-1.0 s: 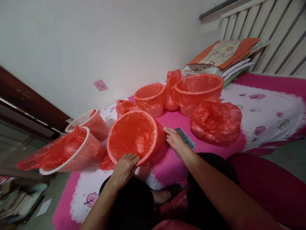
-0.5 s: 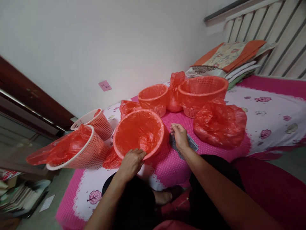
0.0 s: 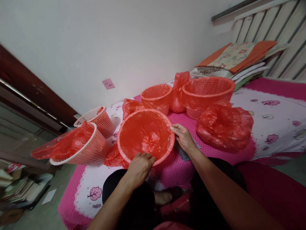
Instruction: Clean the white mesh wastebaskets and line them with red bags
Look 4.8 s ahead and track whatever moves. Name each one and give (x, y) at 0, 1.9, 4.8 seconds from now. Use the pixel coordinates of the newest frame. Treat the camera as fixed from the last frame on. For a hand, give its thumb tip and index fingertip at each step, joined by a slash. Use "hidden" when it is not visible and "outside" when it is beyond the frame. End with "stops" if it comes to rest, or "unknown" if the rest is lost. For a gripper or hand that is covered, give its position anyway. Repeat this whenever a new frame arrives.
mesh wastebasket lined with a red bag: (146, 139) (142, 144) (145, 136)
left hand: (151, 164)/(152, 165) (162, 139)/(160, 134) (161, 136)/(158, 137)
right hand: (170, 128)/(171, 128) (165, 134)/(169, 136) (166, 130)/(167, 133)

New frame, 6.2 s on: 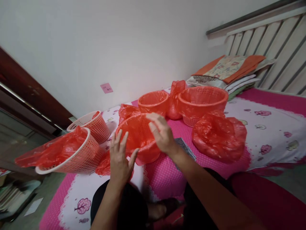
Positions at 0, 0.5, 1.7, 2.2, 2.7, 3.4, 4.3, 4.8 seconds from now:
left hand: (136, 148)/(128, 133) (141, 153)/(142, 149) (138, 152)/(141, 150) (139, 152)/(141, 150) (139, 153)/(141, 150) (131, 149)/(134, 148) (138, 147)/(140, 149) (137, 147)/(140, 149)
right hand: (152, 123)/(145, 118) (144, 147)/(143, 142) (167, 132)/(156, 128) (166, 140)/(165, 139) unknown

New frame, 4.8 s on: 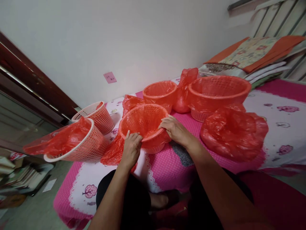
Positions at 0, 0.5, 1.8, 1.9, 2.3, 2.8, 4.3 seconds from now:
left hand: (141, 140)/(144, 143) (137, 139)/(140, 137) (141, 144)/(144, 133) (142, 143)/(146, 137) (137, 141)/(140, 145) (142, 142)/(143, 141) (142, 143)/(142, 144)
right hand: (161, 128)/(161, 133) (160, 129)/(159, 134) (160, 132)/(157, 131) (160, 132)/(157, 131) (159, 133)/(156, 131) (153, 138)/(146, 137) (159, 133)/(156, 136)

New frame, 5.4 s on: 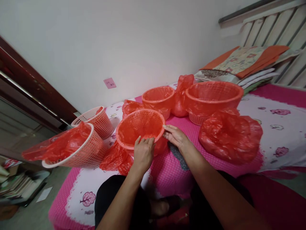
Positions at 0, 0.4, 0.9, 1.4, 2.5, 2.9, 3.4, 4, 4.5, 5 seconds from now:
left hand: (153, 143)/(154, 142) (143, 151)/(144, 150) (136, 145)/(136, 151) (137, 144)/(133, 150) (133, 144)/(131, 144) (137, 146)/(138, 150) (139, 143)/(135, 149) (135, 144)/(133, 145) (129, 139)/(129, 143) (141, 140)/(139, 143)
right hand: (163, 126)/(163, 127) (162, 125)/(163, 126) (161, 127)/(162, 127) (158, 133)/(158, 133) (166, 124)/(167, 125) (165, 126)/(165, 126) (165, 126)/(165, 128) (169, 122)/(170, 124) (166, 125)/(167, 125) (166, 127)/(166, 127)

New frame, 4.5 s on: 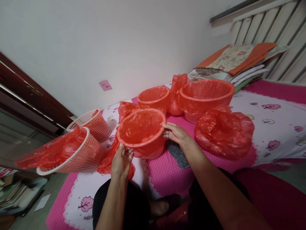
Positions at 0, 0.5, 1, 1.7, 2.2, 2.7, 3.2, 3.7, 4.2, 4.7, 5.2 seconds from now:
left hand: (124, 141)/(125, 146) (136, 141)/(135, 145) (135, 144)/(133, 147) (128, 146)/(127, 146) (144, 150)/(141, 143) (153, 144)/(154, 147) (153, 148)/(156, 149) (153, 151)/(156, 152) (142, 150)/(143, 145) (160, 140)/(156, 131) (155, 143)/(158, 141)
right hand: (161, 125)/(162, 126) (161, 127)/(162, 127) (167, 118)/(168, 125) (163, 124)/(165, 125) (159, 128)/(160, 128) (160, 128)/(161, 128) (167, 119)/(168, 126) (163, 125)/(163, 127) (167, 119)/(169, 127) (164, 121)/(162, 128) (164, 121)/(162, 128)

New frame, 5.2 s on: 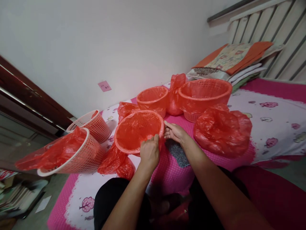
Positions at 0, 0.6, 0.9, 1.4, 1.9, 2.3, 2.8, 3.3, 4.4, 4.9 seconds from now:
left hand: (155, 143)/(157, 141) (155, 148)/(158, 143) (151, 146)/(153, 144) (154, 143)/(154, 139) (150, 145)/(153, 146) (150, 147)/(154, 146) (151, 146)/(154, 146) (138, 147)/(142, 146) (154, 141)/(153, 143) (155, 141)/(153, 143)
right hand: (163, 121)/(162, 128) (163, 123)/(163, 126) (162, 125)/(162, 127) (160, 126)/(160, 128) (167, 117)/(168, 126) (164, 120)/(164, 125) (162, 121)/(163, 127) (169, 117)/(169, 124) (165, 120)/(163, 124) (168, 119)/(166, 128)

